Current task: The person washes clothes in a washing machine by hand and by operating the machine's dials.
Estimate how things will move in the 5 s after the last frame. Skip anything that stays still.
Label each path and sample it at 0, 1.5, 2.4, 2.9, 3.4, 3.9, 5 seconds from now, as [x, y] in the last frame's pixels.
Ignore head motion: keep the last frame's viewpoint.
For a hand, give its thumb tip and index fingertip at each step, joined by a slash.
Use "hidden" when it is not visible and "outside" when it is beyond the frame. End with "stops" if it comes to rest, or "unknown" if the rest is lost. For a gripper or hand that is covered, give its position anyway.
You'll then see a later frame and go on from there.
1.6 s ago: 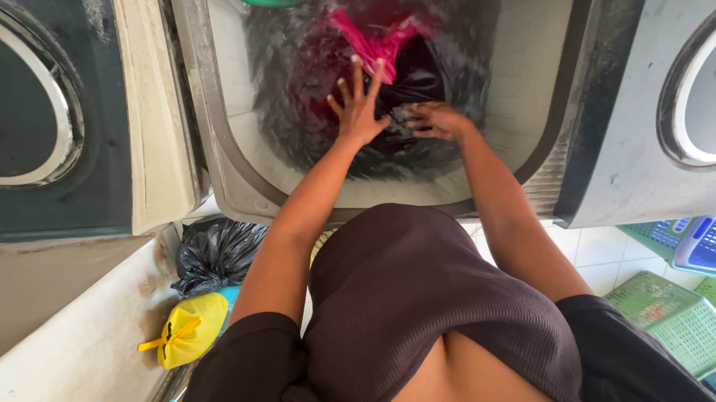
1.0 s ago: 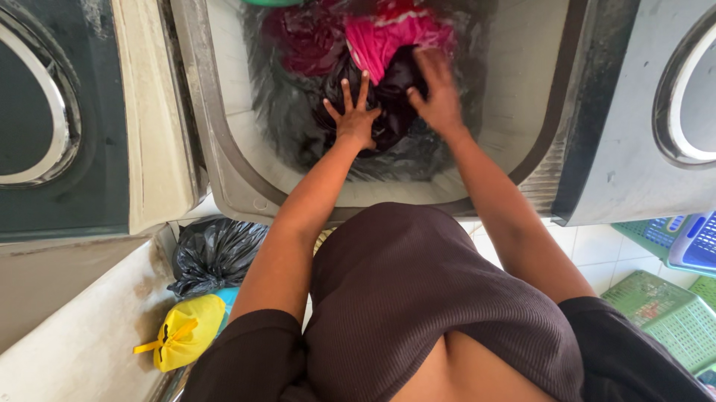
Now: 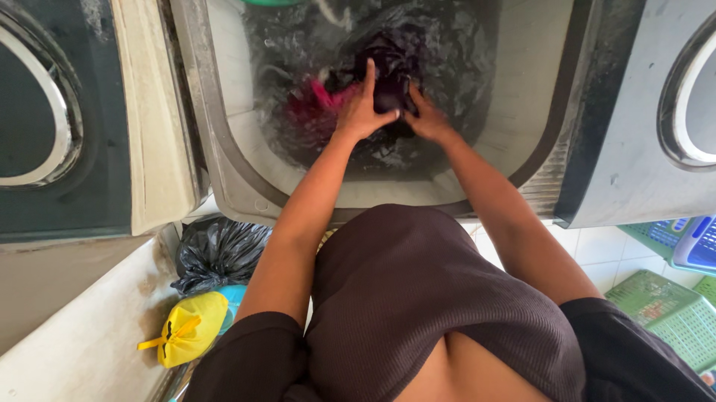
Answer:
dark purple garment: [392, 78] [353, 81] [376, 46] [357, 57] [348, 59] [350, 96] [389, 129]
left hand: [396, 120]/[372, 66] [362, 154]/[374, 121] [377, 144]/[388, 102] [361, 149]/[361, 121] [352, 151]/[349, 120] [369, 135]/[378, 105] [377, 147]/[368, 121]
right hand: [402, 112]/[410, 80] [417, 127]/[418, 96] [408, 147]/[407, 124] [418, 119]/[420, 83] [419, 125]/[424, 99] [417, 156]/[420, 145] [407, 103]/[417, 63]

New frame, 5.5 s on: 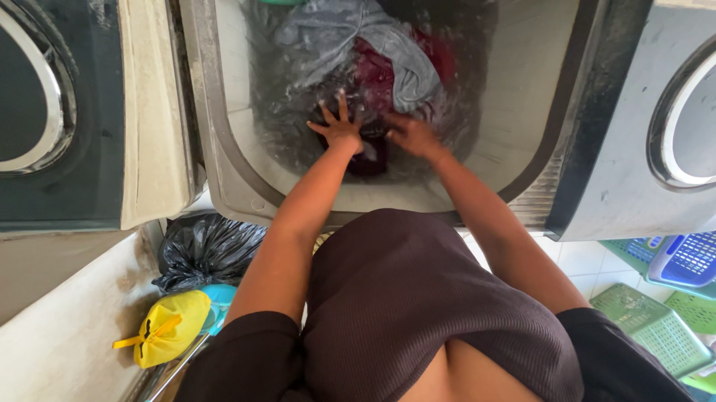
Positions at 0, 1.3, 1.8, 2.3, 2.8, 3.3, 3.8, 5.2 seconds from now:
dark purple garment: [364, 140] [386, 78] [370, 63] [377, 78] [361, 83] [376, 83] [378, 80] [361, 161]
bright pink garment: hidden hidden hidden hidden [310, 30] [310, 30] [310, 30] [434, 52]
left hand: [354, 149]/[361, 111] [369, 163]/[357, 134] [376, 168]/[373, 131] [381, 147]/[383, 99] [366, 152]/[350, 110] [367, 157]/[367, 119] [379, 138]/[371, 89] [390, 150]/[388, 138]
right hand: [391, 136]/[391, 118] [418, 126]/[425, 93] [413, 114]/[416, 81] [411, 157]/[417, 151] [425, 135]/[435, 105] [417, 117]/[424, 84] [413, 146]/[414, 137] [412, 147]/[415, 122]

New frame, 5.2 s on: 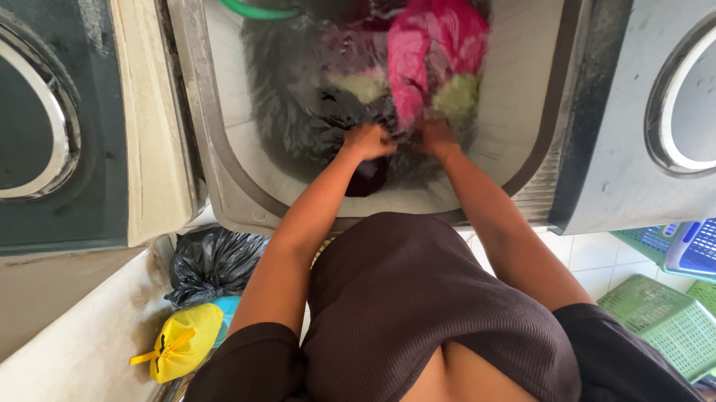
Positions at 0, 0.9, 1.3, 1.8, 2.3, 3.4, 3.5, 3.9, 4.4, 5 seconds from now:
dark purple garment: [364, 162] [392, 118] [400, 107] [436, 92] [398, 70] [379, 68] [374, 61] [359, 82] [372, 84] [386, 99]
bright pink garment: [431, 50] [396, 39] [396, 39] hidden hidden hidden hidden hidden hidden hidden
left hand: [392, 150]/[389, 138] [373, 129]/[375, 80] [364, 139]/[368, 112] [365, 164]/[372, 129] [379, 141]/[391, 94] [371, 161]/[374, 136] [375, 149]/[381, 117] [345, 143]/[370, 108] [377, 152]/[382, 104] [402, 152]/[394, 115]
right hand: [414, 145]/[416, 120] [399, 135]/[398, 98] [390, 141]/[404, 93] [397, 137]/[399, 122] [425, 161]/[432, 143] [410, 145]/[410, 117] [409, 160]/[409, 135] [422, 129]/[425, 98] [412, 141]/[407, 110] [407, 142]/[410, 111]

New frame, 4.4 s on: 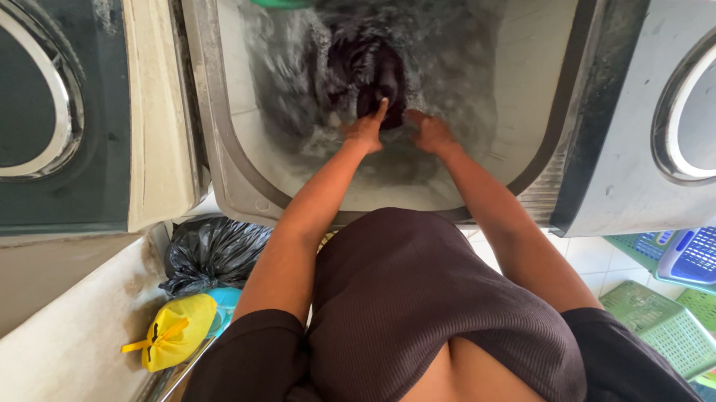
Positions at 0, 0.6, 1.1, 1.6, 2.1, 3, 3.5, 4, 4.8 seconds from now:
dark purple garment: [375, 78] [388, 94] [392, 98] [391, 114] [400, 87] [394, 73] [381, 87] [349, 77] [350, 86]
left hand: [377, 147]/[384, 98] [402, 148]/[395, 111] [374, 111]/[360, 74] [376, 155]/[363, 143] [388, 127]/[377, 85] [376, 159]/[382, 114] [380, 147]/[380, 94] [372, 156]/[371, 113] [360, 153]/[350, 114]
right hand: [412, 138]/[409, 106] [407, 138]/[412, 107] [396, 146]/[392, 119] [391, 139]/[394, 98] [404, 158]/[403, 130] [395, 138]/[390, 113] [406, 143]/[402, 123] [400, 130]/[394, 107] [418, 130]/[421, 109]

